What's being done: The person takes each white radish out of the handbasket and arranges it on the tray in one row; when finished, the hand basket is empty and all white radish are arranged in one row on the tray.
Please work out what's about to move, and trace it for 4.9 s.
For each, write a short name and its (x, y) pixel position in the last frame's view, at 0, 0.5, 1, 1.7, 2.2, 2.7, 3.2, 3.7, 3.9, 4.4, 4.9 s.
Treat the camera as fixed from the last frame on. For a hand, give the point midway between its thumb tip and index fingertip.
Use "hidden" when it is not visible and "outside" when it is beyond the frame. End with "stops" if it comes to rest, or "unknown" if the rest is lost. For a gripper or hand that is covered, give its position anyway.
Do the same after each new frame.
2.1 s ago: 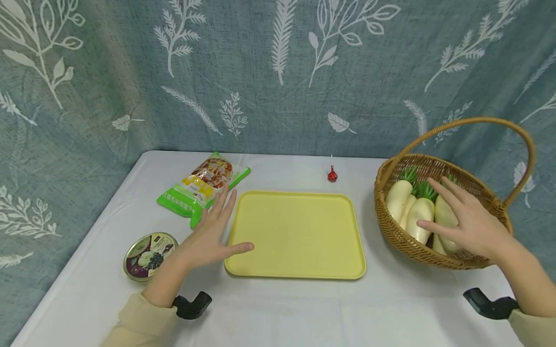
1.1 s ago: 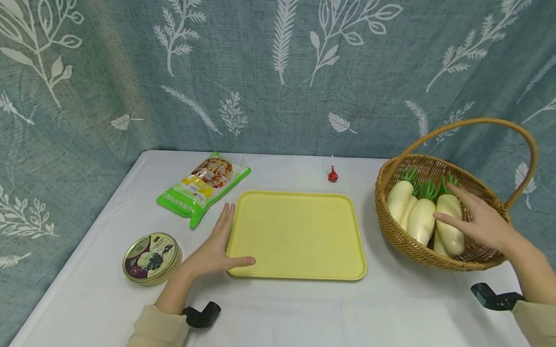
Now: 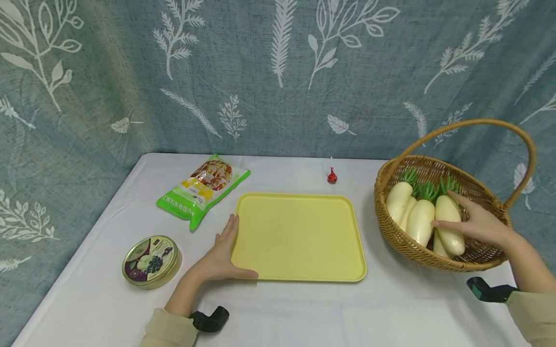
white radish with green top: (449, 225) (449, 224) (453, 220) (452, 214) (445, 216) (434, 225) (426, 235) (415, 243) (411, 245) (393, 248) (372, 248)
right hand: (425, 203) (426, 206) (431, 201) (431, 193) (424, 195) (413, 202) (405, 211) (393, 218) (389, 220) (371, 225) (352, 226)

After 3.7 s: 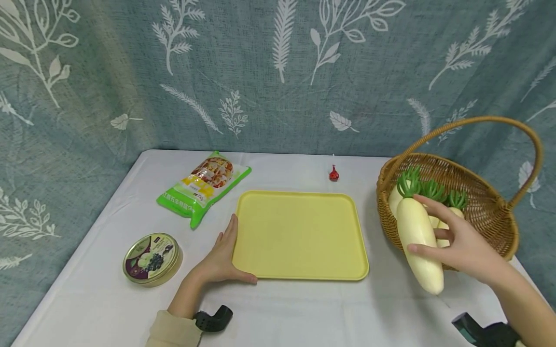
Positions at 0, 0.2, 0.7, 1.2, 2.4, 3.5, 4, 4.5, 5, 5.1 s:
white radish with green top: (419, 243) (415, 246) (396, 248) (375, 249) (336, 250) (308, 244) (297, 242) (284, 242) (264, 241) (261, 241)
right hand: (396, 218) (392, 219) (374, 224) (354, 225) (317, 231) (291, 226) (280, 223) (269, 223) (250, 222) (247, 222)

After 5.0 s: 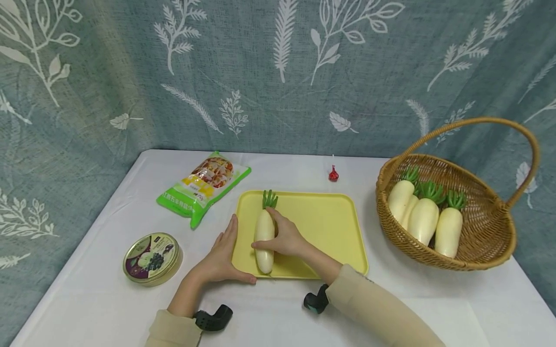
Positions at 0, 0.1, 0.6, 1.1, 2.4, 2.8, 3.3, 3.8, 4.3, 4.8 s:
white radish with green top: (264, 241) (262, 241) (250, 241) stops
right hand: (250, 222) (248, 222) (236, 222) (234, 222) (246, 219) (256, 217) (270, 218) (289, 214) (313, 208) (341, 203)

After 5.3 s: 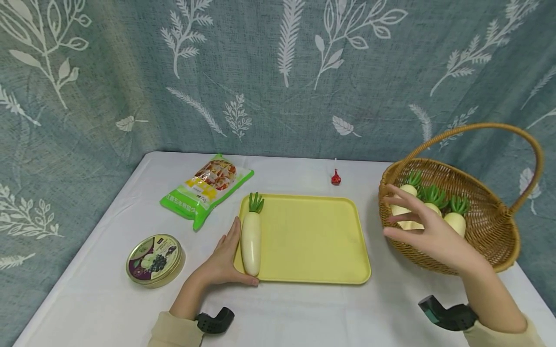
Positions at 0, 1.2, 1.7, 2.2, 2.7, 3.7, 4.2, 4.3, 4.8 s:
white radish with green top: (427, 222) (427, 222) (427, 222) (427, 222) (424, 226) (432, 222) (441, 218) stops
right hand: (370, 205) (409, 200) (410, 203) (409, 205) (405, 210) (413, 203) (422, 197) (425, 195) (424, 193)

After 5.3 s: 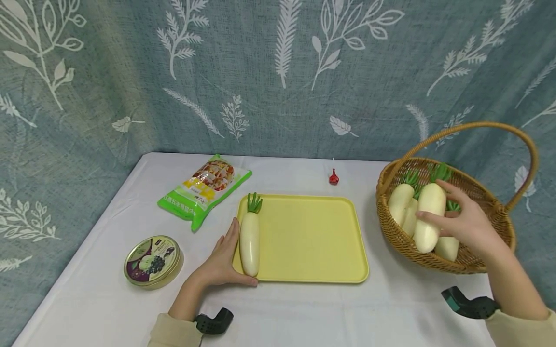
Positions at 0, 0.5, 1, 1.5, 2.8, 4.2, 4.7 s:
white radish with green top: (430, 218) (420, 223) (410, 231) (405, 239) (358, 246) (314, 252) (305, 251)
right hand: (413, 194) (403, 198) (391, 205) (386, 212) (338, 222) (297, 231) (288, 231)

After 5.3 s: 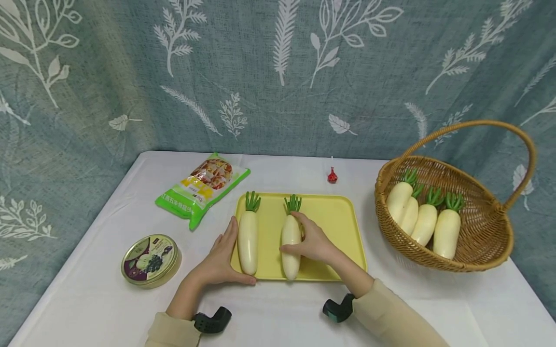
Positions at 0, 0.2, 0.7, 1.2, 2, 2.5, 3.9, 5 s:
white radish with green top: (291, 247) (286, 247) (277, 248) (270, 246) stops
right hand: (275, 227) (270, 227) (260, 227) (253, 227) (250, 226) (252, 225) (270, 219) (308, 211)

